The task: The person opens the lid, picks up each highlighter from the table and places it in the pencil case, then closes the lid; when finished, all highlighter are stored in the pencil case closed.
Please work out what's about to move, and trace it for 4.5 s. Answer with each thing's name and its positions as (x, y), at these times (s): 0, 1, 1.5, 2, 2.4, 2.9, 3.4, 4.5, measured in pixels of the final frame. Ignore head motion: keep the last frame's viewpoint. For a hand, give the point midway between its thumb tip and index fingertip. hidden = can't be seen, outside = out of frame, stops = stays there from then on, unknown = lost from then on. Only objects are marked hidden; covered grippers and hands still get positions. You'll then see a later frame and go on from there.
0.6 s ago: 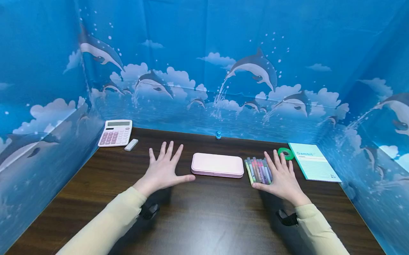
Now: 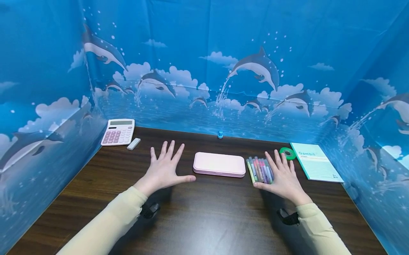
right hand: (256, 168) (244, 171) (235, 169) (224, 168) (219, 167) (216, 167) (215, 169) (216, 174)

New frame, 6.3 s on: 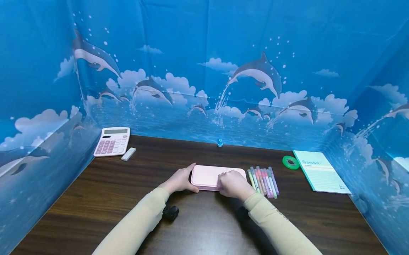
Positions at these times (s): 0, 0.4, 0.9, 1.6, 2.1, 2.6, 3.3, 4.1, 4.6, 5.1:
right hand: (216, 187) (217, 185) (224, 175) (238, 163) (242, 158) (241, 158) (259, 166) (272, 182) (273, 183) (277, 184)

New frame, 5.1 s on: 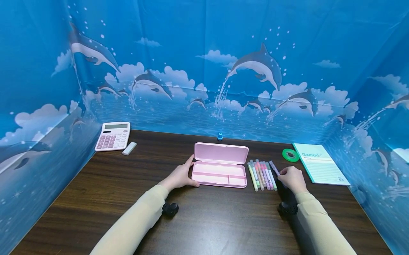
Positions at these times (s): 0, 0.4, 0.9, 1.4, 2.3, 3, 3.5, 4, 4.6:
purple highlighter: (275, 170) (273, 168) (261, 168) (247, 169) (222, 168) stops
right hand: (276, 177) (275, 175) (263, 173) (247, 171) (223, 169) (234, 165) (255, 169) (268, 176) (272, 180)

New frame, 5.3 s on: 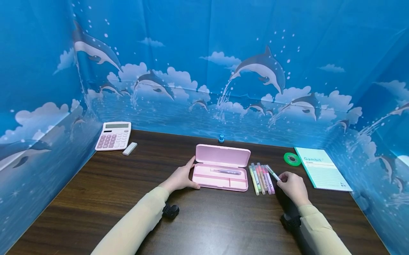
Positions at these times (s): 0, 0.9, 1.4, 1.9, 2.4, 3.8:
gray-green highlighter: (275, 175) (251, 171) (237, 173) (229, 173) (224, 173) (225, 174)
right hand: (276, 182) (254, 176) (241, 176) (232, 175) (225, 174) (265, 178)

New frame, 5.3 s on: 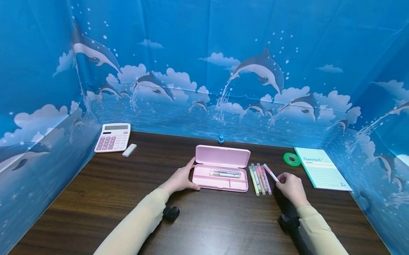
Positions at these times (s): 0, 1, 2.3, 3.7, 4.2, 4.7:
lilac highlighter: (272, 175) (250, 173) (226, 171) stops
right hand: (274, 183) (250, 177) (227, 177) (264, 184) (269, 186) (269, 183)

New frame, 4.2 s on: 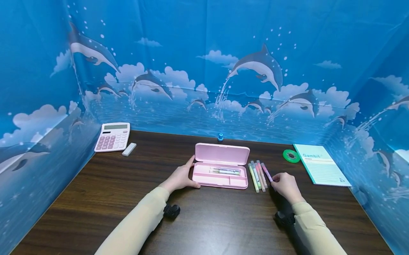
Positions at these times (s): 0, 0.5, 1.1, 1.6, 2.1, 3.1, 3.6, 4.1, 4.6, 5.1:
pink highlighter: (268, 175) (267, 173) (249, 171) (232, 172) (225, 169) stops
right hand: (269, 183) (268, 180) (253, 177) (237, 174) (228, 172) (250, 174) (258, 176) (260, 179) (266, 181) (265, 177)

